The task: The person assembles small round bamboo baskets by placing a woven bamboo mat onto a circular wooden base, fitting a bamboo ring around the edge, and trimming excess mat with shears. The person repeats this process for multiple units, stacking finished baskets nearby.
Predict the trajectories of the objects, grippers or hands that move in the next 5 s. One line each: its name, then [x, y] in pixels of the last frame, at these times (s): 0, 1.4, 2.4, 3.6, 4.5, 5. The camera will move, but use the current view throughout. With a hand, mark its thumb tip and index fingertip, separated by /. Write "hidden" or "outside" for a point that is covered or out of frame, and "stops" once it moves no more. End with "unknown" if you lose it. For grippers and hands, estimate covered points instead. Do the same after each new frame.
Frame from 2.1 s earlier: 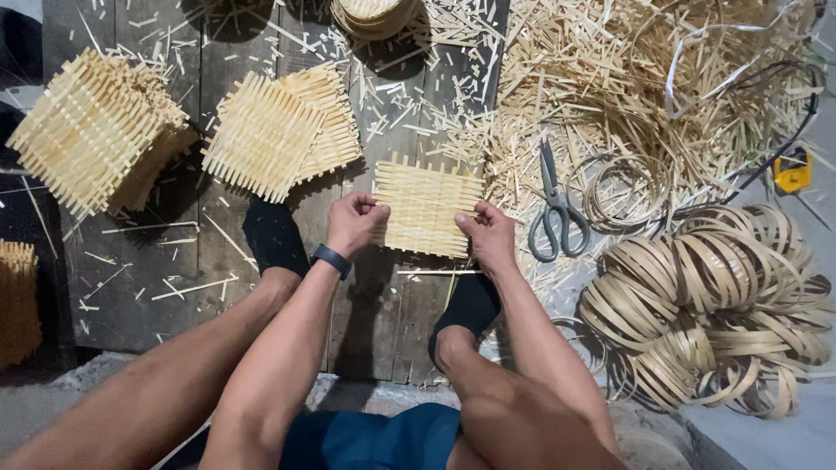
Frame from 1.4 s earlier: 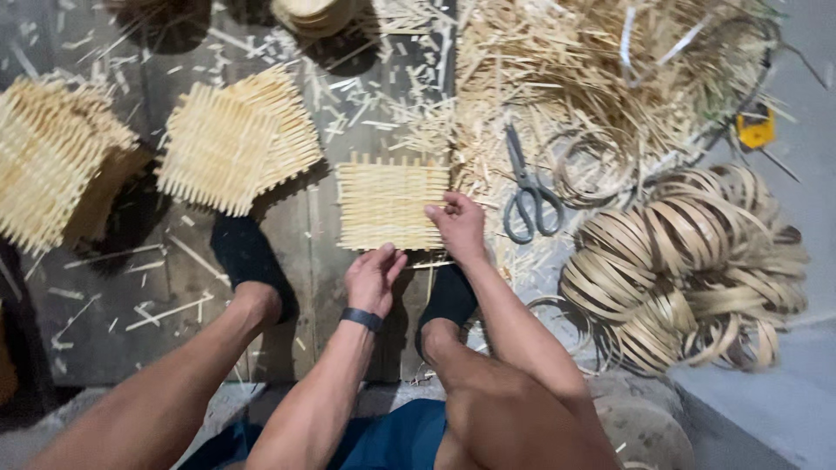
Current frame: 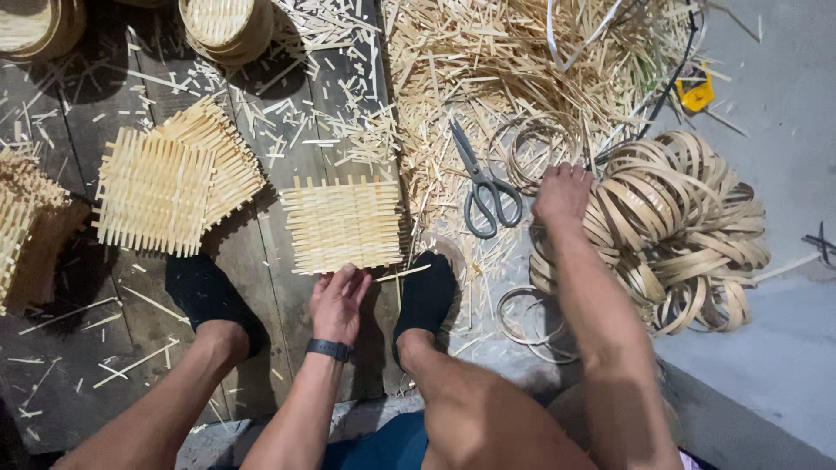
bamboo ring: hidden [463, 234] [387, 309] [358, 251] [351, 210] [355, 210]
left hand: [349, 270]/[338, 269] [442, 249]/[440, 230] [334, 203]/[353, 254] [314, 193]/[311, 211] [311, 213]/[306, 202] [315, 212]/[308, 203]
right hand: [545, 191]/[549, 176] [482, 232]/[470, 213] [360, 258]/[350, 247] [395, 205]/[387, 223] [391, 204]/[400, 197] [391, 204]/[398, 197]

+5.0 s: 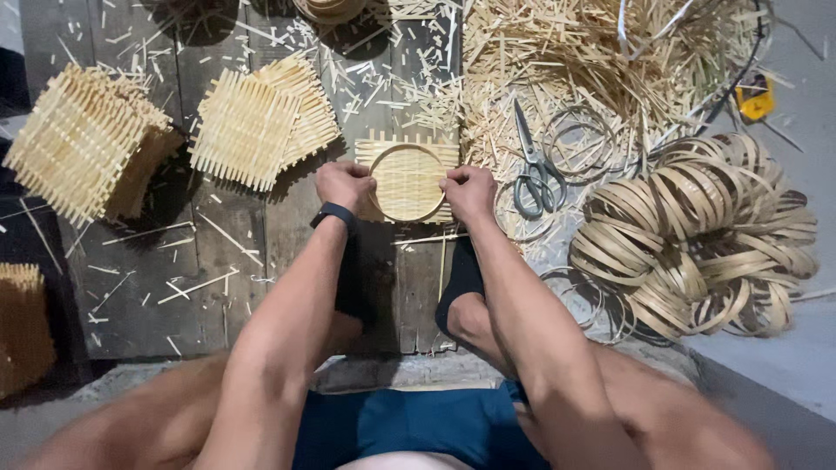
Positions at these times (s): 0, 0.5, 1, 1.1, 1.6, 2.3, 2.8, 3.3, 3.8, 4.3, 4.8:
woven bamboo mat: [406, 180] [406, 180] [406, 180] [406, 180] [406, 180] [440, 187] [443, 154] [429, 171] [432, 164] [442, 168] [444, 171]
bamboo ring: [408, 181] [407, 187] [413, 194] [419, 191] [431, 181] [432, 191] [436, 153] [420, 176] [424, 174] [437, 176] [439, 178]
round wooden base with block handle: hidden hidden hidden hidden hidden hidden [425, 157] [415, 176] [421, 171] [437, 173] [440, 176]
gray-handled shears: [534, 167] [534, 167] [534, 167] [534, 167] [534, 167] [534, 167] [534, 167] [534, 167] [530, 164] [495, 192] [500, 185]
left hand: [370, 179]/[365, 169] [371, 179]/[364, 174] [393, 172]/[392, 162] [411, 162]/[413, 152] [428, 142]/[428, 135] [425, 147]/[421, 149] [415, 168]/[425, 155] [417, 206]/[399, 164] [422, 193]/[429, 158] [435, 196]/[426, 159] [431, 202]/[435, 161]
right hand: [443, 180]/[449, 174] [443, 186]/[450, 181] [443, 194]/[450, 194] [433, 198]/[431, 209] [417, 211]/[412, 224] [456, 163]/[460, 167] [611, 153]/[624, 148] [531, 219]/[528, 217] [529, 203]/[549, 183] [502, 210]/[523, 193] [516, 191]/[526, 177]

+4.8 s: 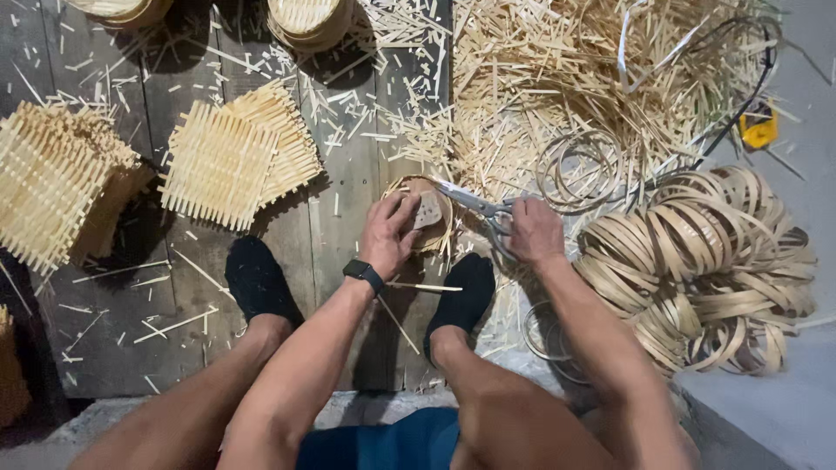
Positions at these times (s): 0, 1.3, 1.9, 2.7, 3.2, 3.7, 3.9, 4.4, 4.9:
woven bamboo mat: [421, 214] [407, 206] [414, 211] [408, 213] [404, 213] [408, 216] [413, 220] [410, 221] [429, 235]
bamboo ring: [421, 214] [408, 206] [414, 211] [408, 214] [404, 213] [408, 216] [413, 221] [410, 221] [429, 233]
round wooden base with block handle: [422, 211] [408, 208] [412, 211] [407, 214] [403, 214] [409, 217] [413, 221] [410, 220] [428, 236]
gray-handled shears: [489, 213] [483, 215] [481, 211] [485, 211] [485, 213] [489, 209] [470, 210] [507, 207] [523, 197]
left hand: [414, 238]/[415, 198] [416, 235]/[401, 189] [426, 240]/[421, 198] [404, 241]/[424, 212] [421, 244]/[414, 201] [421, 238]/[407, 197] [416, 241]/[424, 203] [394, 206]/[371, 186] [416, 205]/[413, 199]
right hand: [504, 223]/[514, 208] [485, 234]/[510, 218] [494, 227]/[513, 210] [500, 224]/[510, 205] [497, 222]/[511, 208] [500, 223]/[518, 206] [489, 228]/[504, 207] [508, 227]/[525, 217] [453, 221]/[457, 221]

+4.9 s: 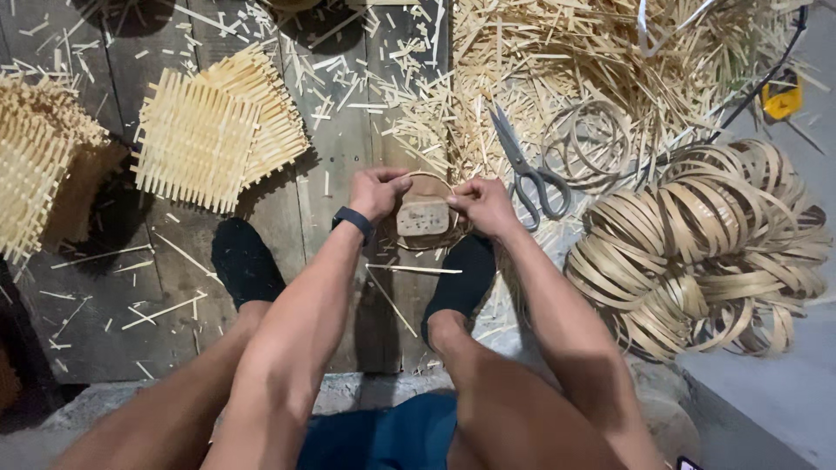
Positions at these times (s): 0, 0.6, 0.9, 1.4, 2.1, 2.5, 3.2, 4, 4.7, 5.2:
woven bamboo mat: [425, 211] [412, 204] [410, 201] [407, 200] [391, 201] outside stops
bamboo ring: [425, 209] [412, 204] [410, 201] [407, 199] [391, 201] outside stops
round wooden base with block handle: [423, 214] [413, 202] [410, 198] [425, 215] [424, 219] [427, 215] [377, 195] hidden hidden hidden
woven bamboo mat: [196, 141] [196, 141] [196, 141] [196, 141] [196, 141] [196, 141] [196, 141] [373, 191] [381, 193] [379, 204]
left hand: [411, 181]/[408, 174] [381, 208]/[396, 207] [379, 204]/[393, 205] [390, 214]/[387, 197] [375, 164]/[377, 165] [293, 76]/[308, 92] [269, 158]/[225, 147] [322, 194]/[318, 190] [342, 192]/[330, 178] [315, 190]/[294, 171]
right hand: [450, 198]/[454, 198] [447, 216]/[444, 224] [442, 214]/[444, 219] [416, 224]/[438, 200] [435, 229]/[436, 203] [448, 227]/[444, 197] [410, 213]/[408, 200] [437, 190]/[427, 187] [419, 201]/[425, 190] [599, 154]/[600, 153]

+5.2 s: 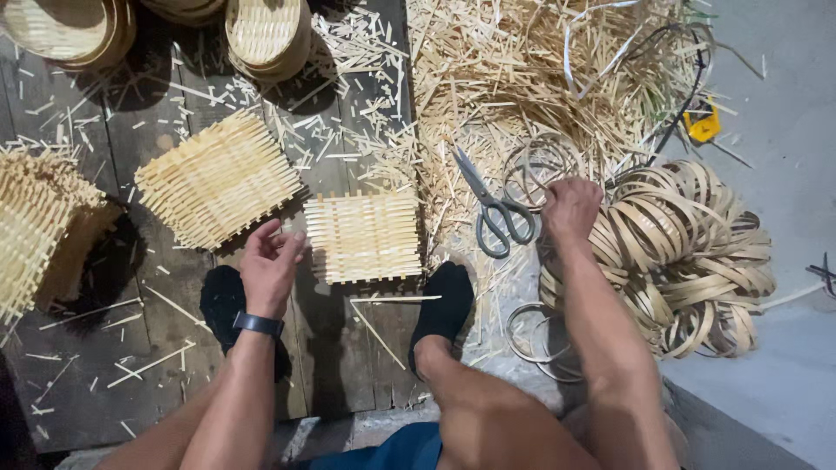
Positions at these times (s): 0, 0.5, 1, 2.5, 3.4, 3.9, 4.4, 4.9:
bamboo ring: [546, 176] [396, 251] [413, 342] [370, 269] [370, 264] [372, 267] [374, 226] [369, 220]
left hand: [300, 236]/[280, 222] [343, 205]/[364, 207] [352, 219]/[387, 288] [314, 218]/[310, 237] [316, 218]/[311, 243] [324, 218]/[321, 238] [329, 220]/[327, 213] [328, 216]/[326, 211]
right hand: [547, 189]/[548, 188] [443, 242]/[439, 225] [379, 301]/[379, 283] [415, 203]/[421, 237] [418, 194]/[427, 229] [410, 200]/[422, 225] [406, 216]/[411, 212] [404, 215]/[410, 207]

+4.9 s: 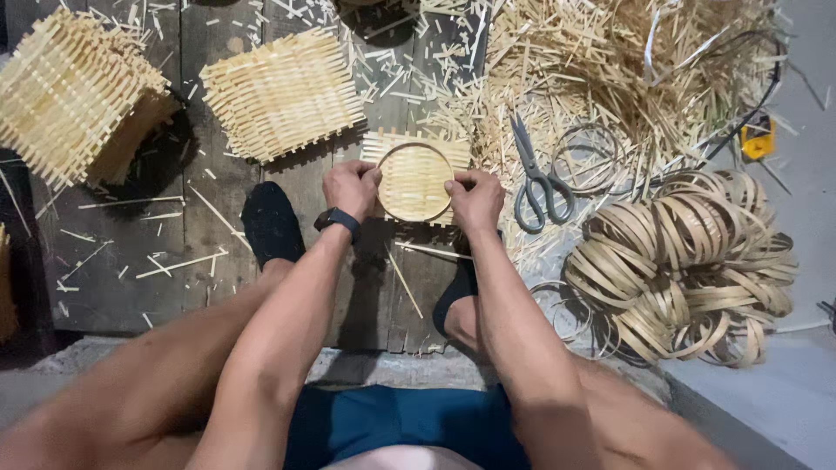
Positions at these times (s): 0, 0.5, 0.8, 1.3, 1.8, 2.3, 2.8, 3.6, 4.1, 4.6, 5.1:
round wooden base with block handle: hidden hidden hidden hidden hidden hidden hidden hidden [420, 169] [414, 190] [424, 193]
gray-handled shears: [536, 179] [536, 179] [536, 179] [536, 179] [536, 179] [536, 179] [536, 179] [536, 179] [536, 179] [524, 192] [515, 222]
woven bamboo mat: [415, 178] [415, 178] [415, 178] [415, 178] [415, 178] [428, 189] [423, 184] [414, 181] [446, 178] [442, 182] [449, 179]
bamboo ring: [414, 181] [417, 182] [415, 188] [413, 192] [429, 193] [432, 197] [424, 197] [416, 190] [432, 165] [414, 190] [426, 192]
left hand: [376, 170]/[372, 165] [378, 180]/[373, 176] [376, 184]/[371, 178] [378, 183]/[368, 175] [417, 151]/[415, 154] [419, 155]/[414, 159] [415, 152]/[407, 153] [389, 168]/[389, 173] [417, 178]/[420, 160] [430, 214]/[406, 168] [432, 222]/[432, 170]
right hand: [450, 183]/[456, 177] [451, 181]/[457, 174] [450, 184]/[456, 177] [441, 188]/[448, 184] [412, 227]/[413, 240] [452, 174]/[460, 178] [438, 152]/[448, 156] [409, 145]/[421, 154] [596, 206]/[601, 193] [519, 232]/[541, 213] [477, 248]/[485, 246]

